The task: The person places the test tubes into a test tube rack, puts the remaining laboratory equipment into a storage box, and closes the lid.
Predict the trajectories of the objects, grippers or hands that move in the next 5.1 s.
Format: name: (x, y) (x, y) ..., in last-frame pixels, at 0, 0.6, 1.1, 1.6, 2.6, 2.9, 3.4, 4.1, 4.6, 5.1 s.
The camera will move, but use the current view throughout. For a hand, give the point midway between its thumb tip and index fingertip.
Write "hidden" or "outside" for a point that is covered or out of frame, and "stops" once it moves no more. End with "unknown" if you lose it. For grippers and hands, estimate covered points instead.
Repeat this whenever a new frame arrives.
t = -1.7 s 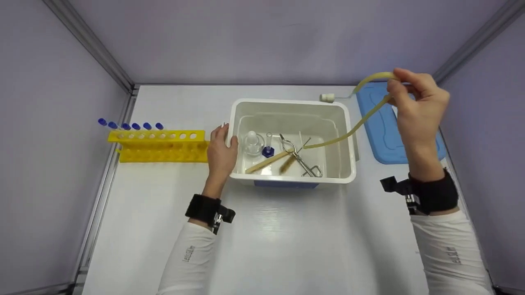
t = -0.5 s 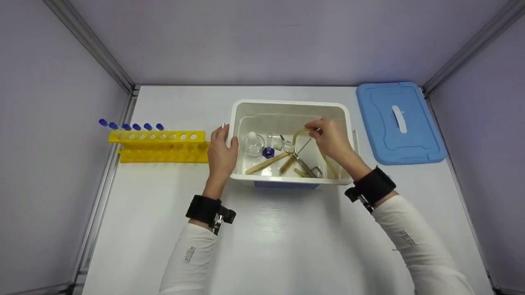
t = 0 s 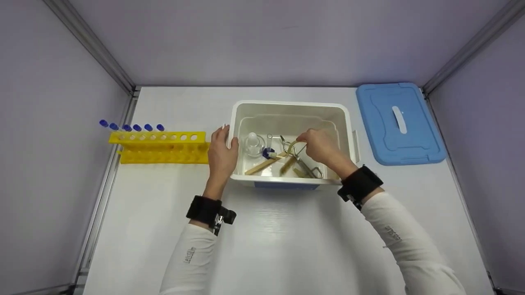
yellow rubber tubing with white stopper: (305, 143) (323, 141) stops
blue box lid with white handle: (399, 122) (399, 122) (399, 122) (399, 122) (399, 122) (399, 125) (394, 137) (383, 156) stops
right hand: (305, 142) (312, 134) (336, 123) (379, 120) (375, 155) (372, 159) (362, 166) (351, 178) (378, 152) (378, 150)

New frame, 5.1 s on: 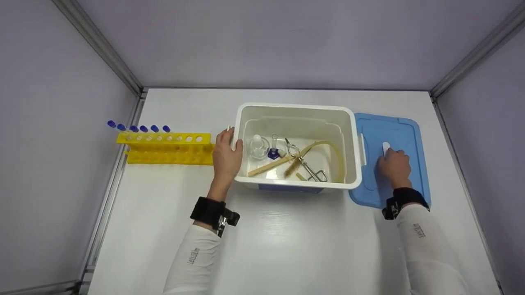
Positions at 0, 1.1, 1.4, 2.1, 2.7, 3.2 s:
blue box lid with white handle: (388, 158) (386, 179) (391, 184) (410, 171) (424, 146) (400, 129)
right hand: (384, 154) (382, 177) (386, 180) (414, 166) (430, 143) (406, 128)

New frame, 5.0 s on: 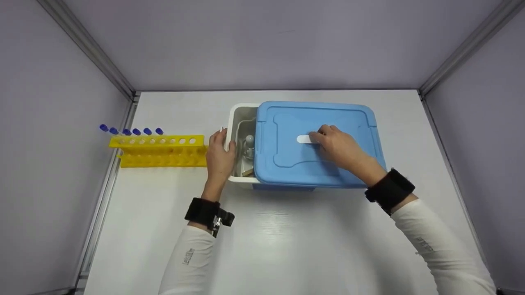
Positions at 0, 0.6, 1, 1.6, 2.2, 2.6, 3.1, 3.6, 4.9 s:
blue box lid with white handle: (317, 143) (319, 144) (319, 144) (319, 144) (320, 143) (313, 143) (307, 142) (300, 142) (287, 143)
right hand: (316, 140) (344, 131) (380, 120) (383, 132) (381, 134) (372, 135) (366, 133) (358, 130) (348, 128)

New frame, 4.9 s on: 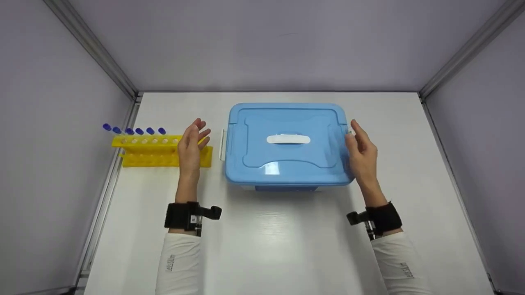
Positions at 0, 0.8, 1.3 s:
left hand: (199, 122) (194, 137) (209, 141)
right hand: (350, 128) (387, 134) (366, 142)

